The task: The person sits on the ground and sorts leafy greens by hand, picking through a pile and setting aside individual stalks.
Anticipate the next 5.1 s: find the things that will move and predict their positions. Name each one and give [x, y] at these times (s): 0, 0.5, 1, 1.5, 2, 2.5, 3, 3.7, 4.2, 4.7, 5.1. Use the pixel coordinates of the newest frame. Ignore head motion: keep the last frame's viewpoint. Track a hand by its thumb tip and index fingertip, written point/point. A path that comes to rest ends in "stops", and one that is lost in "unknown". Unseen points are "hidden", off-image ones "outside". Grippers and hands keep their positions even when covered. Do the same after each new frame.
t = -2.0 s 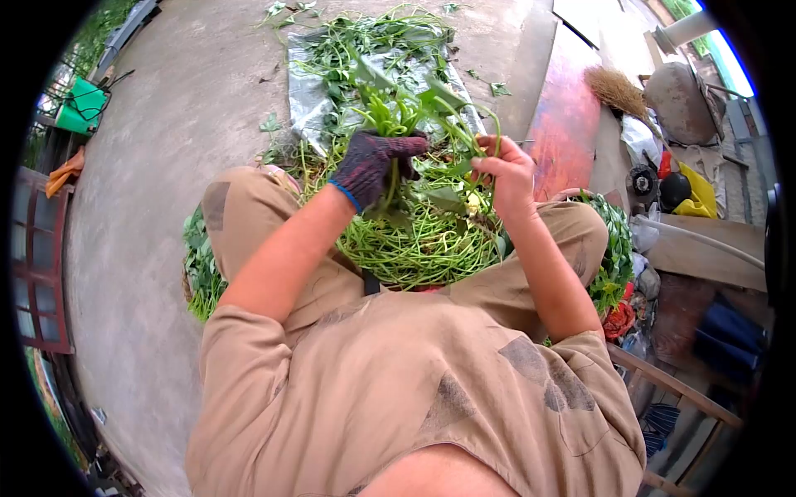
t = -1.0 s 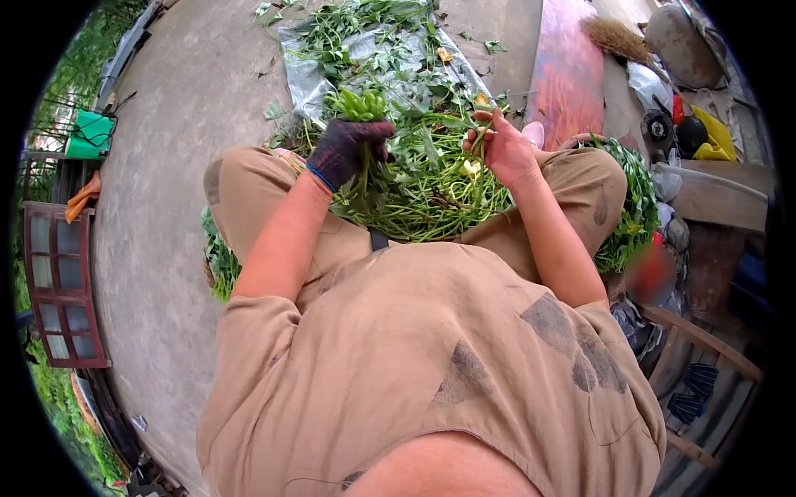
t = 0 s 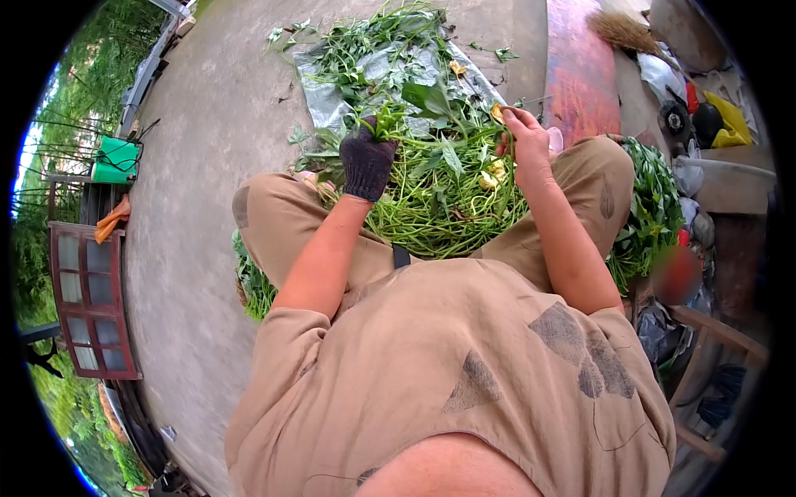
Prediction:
thick bunch of leafy stalks: [383, 139] [402, 161] [372, 149] [355, 153] [348, 149] [392, 157] [405, 162] [372, 167] [431, 177] [435, 193] [419, 191]
long green vine: [488, 127] [432, 160] [468, 120] [498, 80] [512, 51] [454, 135] [462, 135] [498, 117] [457, 136] [479, 125] [470, 135]
left hand: [394, 137]/[385, 124] [398, 139]/[408, 139] [372, 132]/[383, 137] [359, 128]/[370, 126] [354, 128]/[361, 119] [396, 121]/[403, 125] [423, 139]/[430, 139] [374, 128]/[375, 135] [449, 170]/[450, 164] [446, 188]/[453, 191] [429, 169]/[439, 177]
right hand: [506, 110]/[502, 109] [430, 174]/[438, 176] [493, 129]/[475, 116] [511, 107]/[486, 85] [516, 61]/[508, 54] [452, 136]/[446, 141] [464, 134]/[454, 141] [502, 114]/[495, 124] [450, 148]/[448, 142] [477, 124]/[468, 120] [468, 135]/[465, 139]

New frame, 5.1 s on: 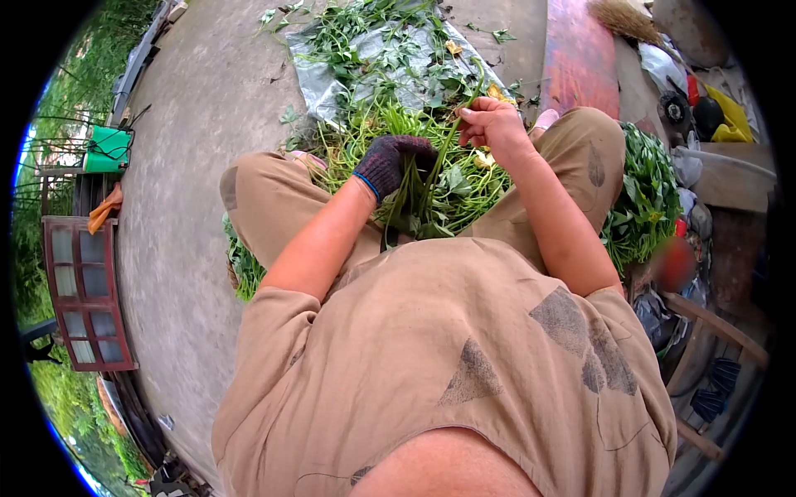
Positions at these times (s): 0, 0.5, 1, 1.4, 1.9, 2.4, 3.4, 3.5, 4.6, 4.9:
thick bunch of leafy stalks: [412, 166] [425, 167] [393, 152] [379, 151] [327, 142] [316, 141] [382, 146] [396, 135] [649, 203] [615, 223]
long green vine: [465, 109] [450, 112] [469, 85] [441, 112] hidden hidden hidden hidden hidden hidden
left hand: [421, 144]/[432, 152] [437, 151]/[442, 152] [414, 133]/[427, 134] [400, 130]/[403, 137] [292, 110]/[299, 105] [299, 107]/[308, 99] [394, 121]/[406, 120] [411, 126]/[415, 112] [513, 84]/[517, 90] [435, 75]/[446, 86]
right hand: [462, 109]/[460, 114] [445, 134]/[439, 120] [467, 107]/[475, 73] [454, 122]/[456, 118] [458, 92]/[467, 92] [456, 190]/[462, 184] [425, 137]/[438, 122] [398, 162]/[411, 123] [675, 234]/[668, 222] [614, 240]/[608, 239]

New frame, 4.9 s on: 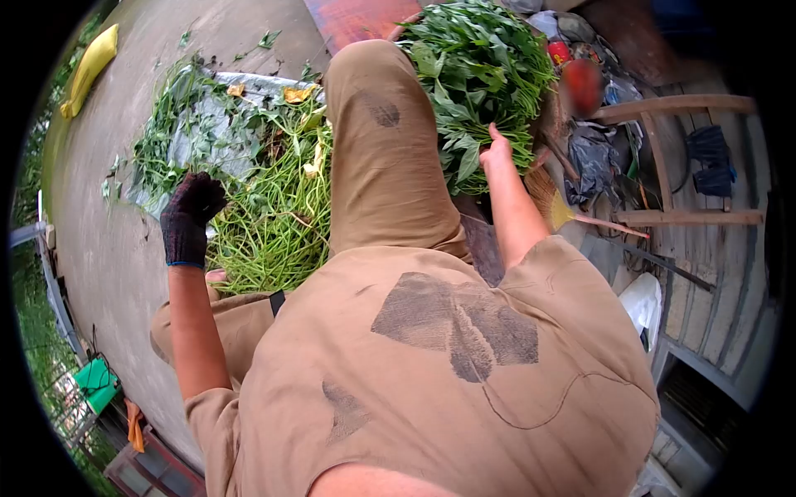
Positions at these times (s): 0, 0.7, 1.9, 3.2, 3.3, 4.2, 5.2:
long green vine: hidden hidden [175, 135] [163, 201] [178, 210] [210, 197] [227, 220]
left hand: [186, 183]/[203, 177] [155, 217]/[165, 207] [150, 196]/[130, 189] [130, 260]/[126, 253] [150, 261]/[143, 234] [171, 223]/[176, 221] [199, 222]/[212, 223]
right hand: [491, 121]/[486, 124] [451, 38]/[458, 50] [190, 139]/[181, 143] [180, 214]/[170, 205] [197, 227]/[189, 216] [220, 208]/[224, 206] [236, 230]/[248, 226]

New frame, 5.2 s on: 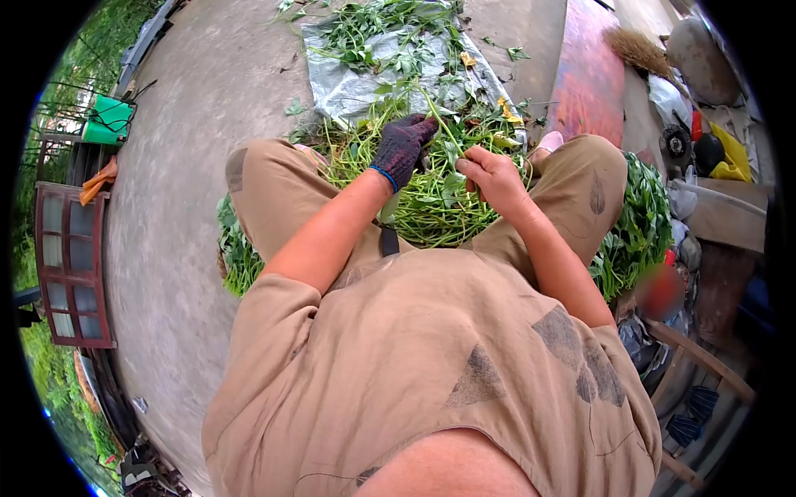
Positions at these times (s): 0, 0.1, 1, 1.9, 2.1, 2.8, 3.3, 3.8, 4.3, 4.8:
long green vine: [458, 149] [457, 151] [477, 135] [461, 113] [487, 76] [456, 130] [456, 136] [458, 138] [474, 125] [455, 151]
small bunch of leafy stalks: [408, 162] [411, 153] [416, 167] [419, 170] [404, 156] [414, 151] [392, 126] [434, 169] [412, 171] [420, 157]
left hand: [436, 123]/[437, 135] [428, 122]/[430, 132] [448, 145]/[441, 145] [421, 110]/[430, 116] [379, 97]/[397, 94] [404, 107]/[419, 99] [411, 106]/[404, 109] [436, 121]/[446, 131] [440, 137]/[436, 141] [421, 113]/[433, 121]
right hand: [460, 164]/[463, 171] [458, 167]/[464, 176] [475, 139]/[468, 150] [465, 133]/[469, 124] [493, 87]/[494, 78] [466, 140]/[454, 141] [465, 145]/[456, 150] [457, 145]/[458, 149] [473, 128]/[475, 133] [468, 156]/[464, 156]

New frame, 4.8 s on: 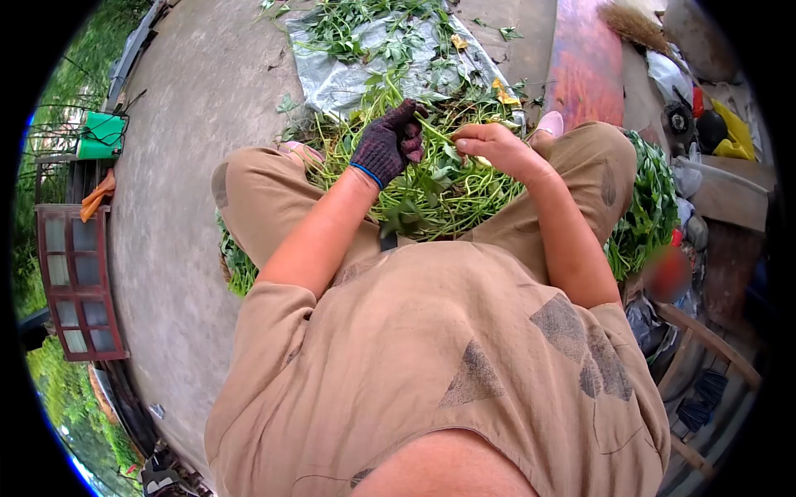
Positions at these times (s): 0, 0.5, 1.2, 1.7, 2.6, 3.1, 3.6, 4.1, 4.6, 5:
long green vine: [448, 140] [462, 122] [450, 126] [470, 99] [450, 124] [437, 129] [448, 138] [504, 102] hidden hidden
small bunch of leafy stalks: [410, 149] [370, 153] [419, 174] [422, 159] [428, 159] [407, 162] [411, 173] [413, 161] [246, 123] [252, 116]
left hand: [408, 103]/[422, 111] [389, 111]/[388, 126] [437, 141]/[441, 156] [448, 151]/[444, 160] [440, 146]/[435, 139] [432, 135]/[426, 144] [433, 145]/[432, 158] [431, 142]/[432, 149] [203, 103]/[216, 89] [213, 97]/[230, 81]
right hand: [461, 145]/[458, 144] [472, 128]/[467, 136] [463, 127]/[466, 130] [470, 109]/[476, 113] [455, 138]/[451, 136] [449, 161]/[440, 131] [461, 152]/[450, 142] [510, 98]/[518, 102] [423, 70]/[407, 59] [516, 220]/[511, 219]

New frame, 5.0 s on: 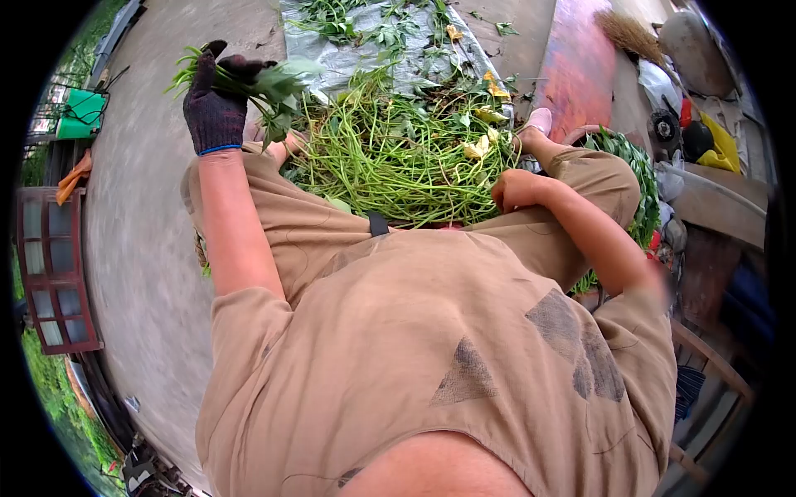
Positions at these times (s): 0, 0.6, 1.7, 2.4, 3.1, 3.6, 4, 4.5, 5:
small bunch of leafy stalks: [246, 84] [351, 83] [355, 95] [356, 75] [362, 82] [345, 76] [384, 136] [396, 143] [405, 133]
thin leafy vine: hidden hidden hidden [401, 81] outside [468, 61] [470, 83] [462, 90] [443, 103]
left hand: [207, 60]/[226, 46] [348, 57]/[361, 56] [373, 92]/[368, 96] [370, 69]/[376, 73] [380, 83]/[370, 94] [366, 66]/[367, 65] [385, 92]/[393, 96] [416, 120]/[418, 118] [408, 113]/[425, 109]
right hand: [507, 209]/[502, 208] [355, 119]/[347, 111] [463, 86]/[464, 89] [401, 69]/[400, 72] outside [484, 54]/[477, 57] [481, 93]/[476, 95] [469, 93]/[464, 96] [445, 111]/[446, 113]

